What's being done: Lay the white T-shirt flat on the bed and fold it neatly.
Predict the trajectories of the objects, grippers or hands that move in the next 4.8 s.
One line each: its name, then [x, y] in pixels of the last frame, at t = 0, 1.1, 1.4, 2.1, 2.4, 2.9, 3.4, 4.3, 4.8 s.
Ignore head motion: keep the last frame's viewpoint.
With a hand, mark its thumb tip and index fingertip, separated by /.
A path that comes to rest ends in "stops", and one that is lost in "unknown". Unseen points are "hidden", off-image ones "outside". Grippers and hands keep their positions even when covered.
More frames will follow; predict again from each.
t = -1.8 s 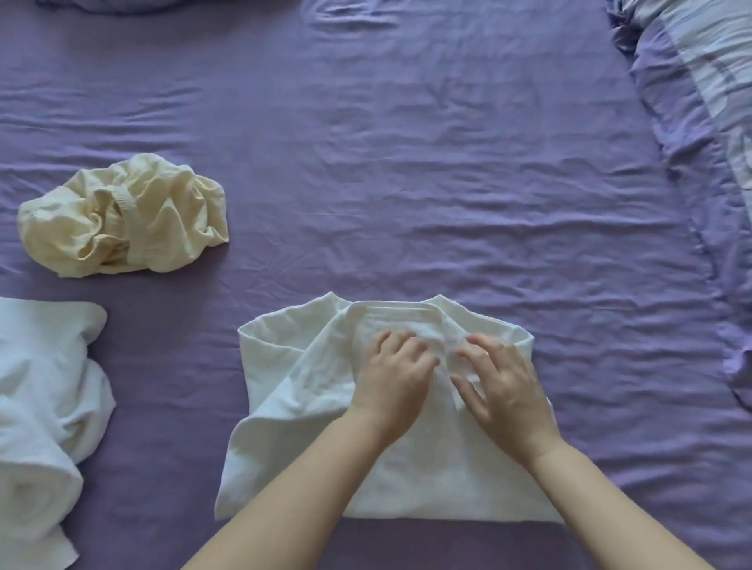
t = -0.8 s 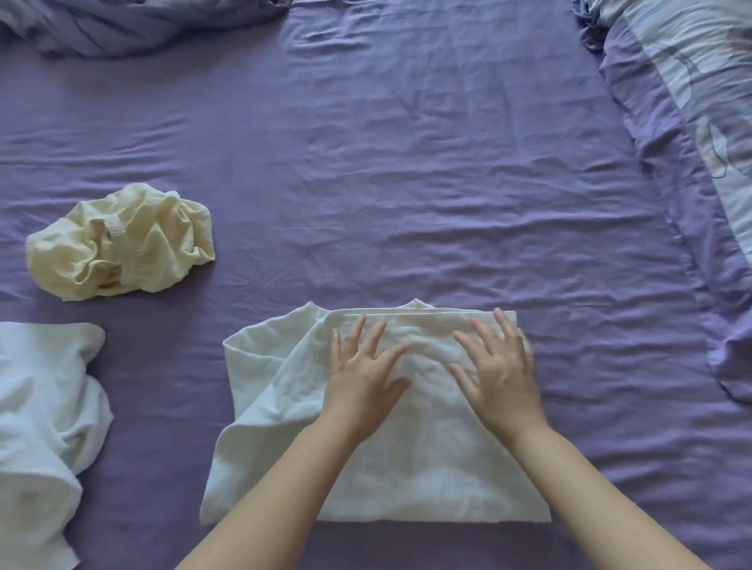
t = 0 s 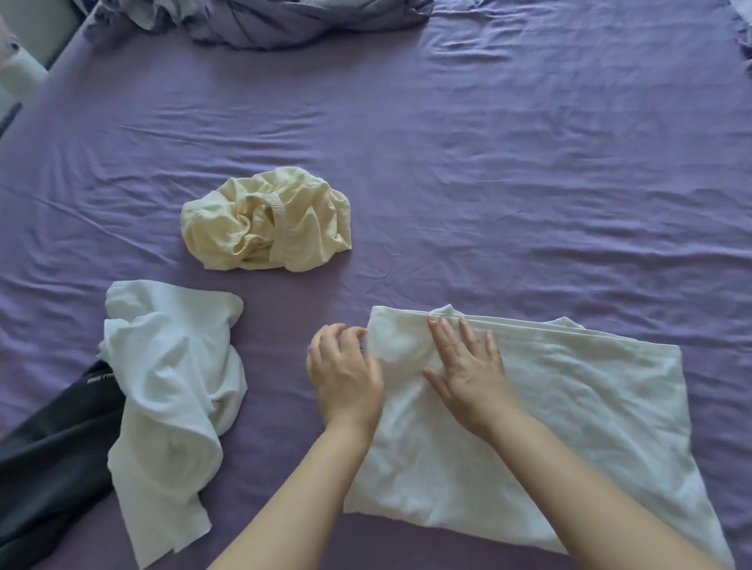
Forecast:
white T-shirt: [529, 429] [502, 432] [506, 430] [472, 424] [466, 426] [434, 428] [425, 425] [541, 424] outside
left hand: [365, 355]/[364, 342] [573, 481]/[566, 436] [606, 400]/[615, 410] [557, 470]/[527, 386] [498, 483]/[515, 410] [384, 513]/[389, 431] [365, 440]/[354, 399] [493, 367]/[501, 378] [706, 359]/[722, 360]
right hand: [423, 362]/[436, 311] [646, 487]/[687, 447] [608, 463]/[628, 400] [567, 369]/[503, 345] [546, 389]/[513, 355] [412, 348]/[402, 338] [466, 398]/[503, 359] [627, 387]/[621, 411] outside

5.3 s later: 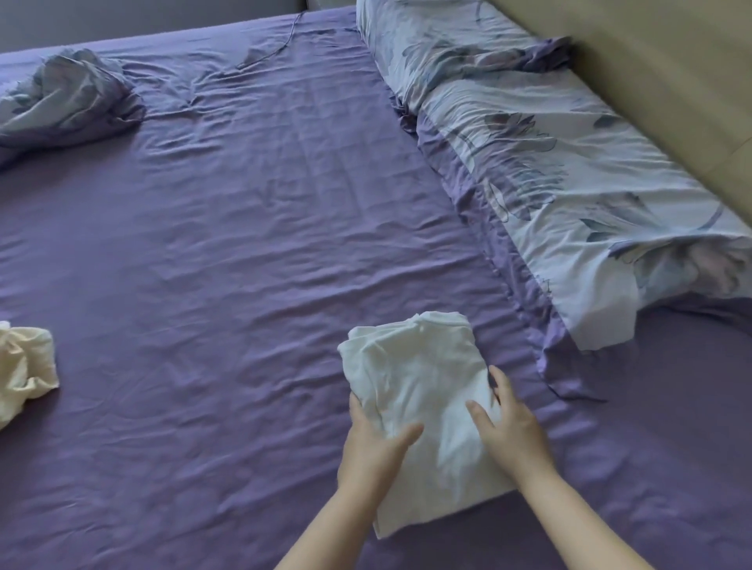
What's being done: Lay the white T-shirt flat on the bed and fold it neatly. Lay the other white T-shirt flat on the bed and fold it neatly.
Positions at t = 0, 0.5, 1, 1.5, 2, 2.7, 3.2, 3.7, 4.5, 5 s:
left hand: [419, 425]/[371, 384] [398, 426]/[342, 403] [322, 513]/[312, 511] outside outside outside unknown
right hand: [469, 401]/[489, 367] [468, 421]/[483, 388] [370, 521]/[368, 481] outside outside outside unknown

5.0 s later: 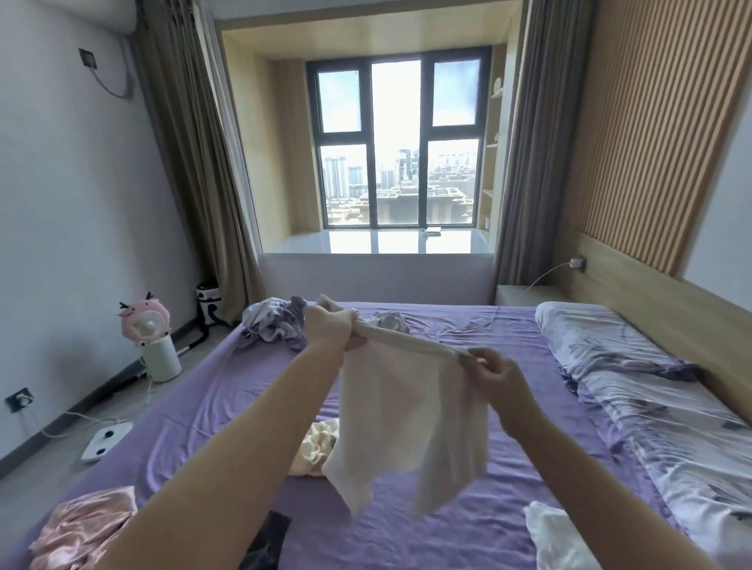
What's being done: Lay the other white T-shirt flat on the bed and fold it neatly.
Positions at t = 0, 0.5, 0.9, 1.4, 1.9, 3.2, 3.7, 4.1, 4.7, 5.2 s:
white V-neck T-shirt: [405, 405] [396, 432] [359, 402] [356, 423] [331, 433] [381, 468] outside outside outside outside
left hand: [356, 314]/[347, 313] [350, 309]/[356, 296] [378, 269]/[382, 246] [344, 283]/[349, 257] [339, 325]/[343, 289] [347, 337]/[348, 336] [320, 471]/[315, 476] [337, 535]/[327, 530] outside outside
right hand: [461, 357]/[457, 358] [410, 374]/[409, 378] [409, 368]/[435, 317] [406, 340]/[406, 330] [369, 371]/[367, 353] [468, 458]/[462, 452] outside outside outside outside

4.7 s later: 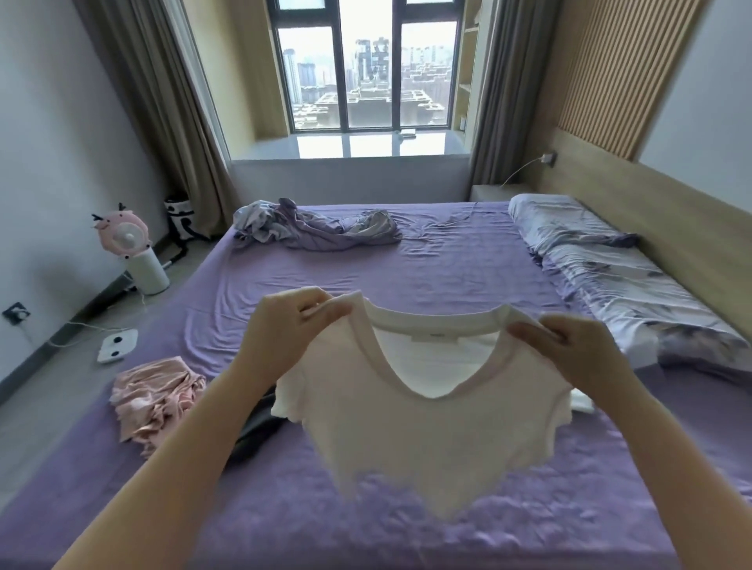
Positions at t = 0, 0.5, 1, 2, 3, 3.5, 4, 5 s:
white V-neck T-shirt: [425, 423] [413, 458] [413, 439] [401, 396] [404, 409] [405, 400] [404, 397] [411, 396]
left hand: [347, 300]/[327, 320] [343, 348]/[340, 356] [371, 367]/[370, 372] [367, 330]/[364, 335] [429, 390]/[424, 376] [463, 390]/[452, 363] [467, 398]/[456, 360] [344, 370]/[339, 351]
right hand: [513, 326]/[567, 347] [482, 354]/[528, 363] [450, 374]/[454, 378] [432, 334]/[441, 340] [443, 379]/[446, 366] [491, 371]/[492, 374] [477, 376]/[481, 376] [371, 401]/[372, 388]

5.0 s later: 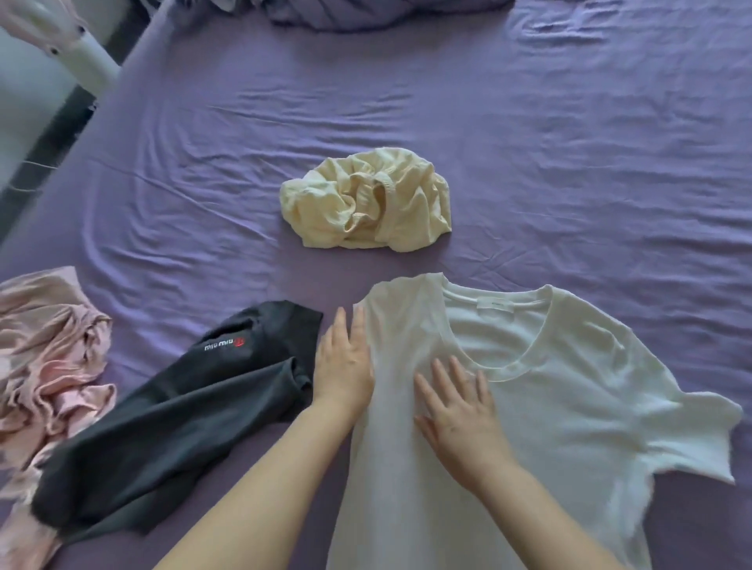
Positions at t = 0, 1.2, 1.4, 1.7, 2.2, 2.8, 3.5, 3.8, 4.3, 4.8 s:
white V-neck T-shirt: [511, 441] [489, 446] [482, 465] [481, 485] [485, 534] [495, 559] outside outside [485, 551] [485, 553]
left hand: [362, 344]/[353, 299] [374, 421]/[388, 370] [382, 465]/[397, 432] outside/[460, 523] outside outside outside outside outside outside
right hand: [416, 426]/[420, 385] [376, 409]/[394, 346] [430, 471]/[454, 421] outside/[515, 526] outside outside outside outside outside outside

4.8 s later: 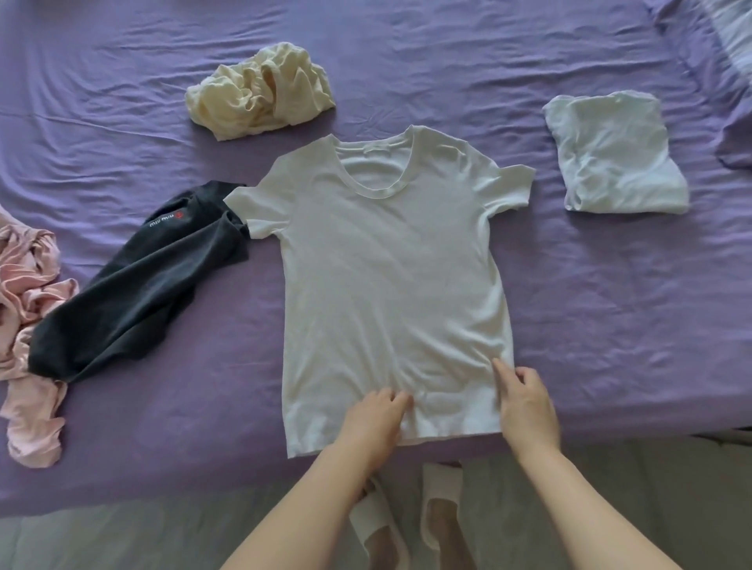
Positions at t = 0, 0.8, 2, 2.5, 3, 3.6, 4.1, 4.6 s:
white V-neck T-shirt: [394, 291] [398, 288] [393, 234] [382, 225] [383, 231] [389, 232] [384, 232] [377, 217]
left hand: [390, 419]/[404, 398] [408, 408]/[411, 394] [470, 181]/[479, 173] [454, 170]/[446, 167] [433, 175]/[432, 165] [423, 165]/[428, 167] [400, 189]/[420, 171] [285, 221]/[288, 208]
right hand: [507, 386]/[498, 355] [440, 425]/[428, 405] [508, 195]/[524, 171] [456, 236]/[445, 207] [451, 244]/[451, 217] [440, 237]/[446, 225] [432, 254]/[433, 224] [314, 202]/[313, 178]

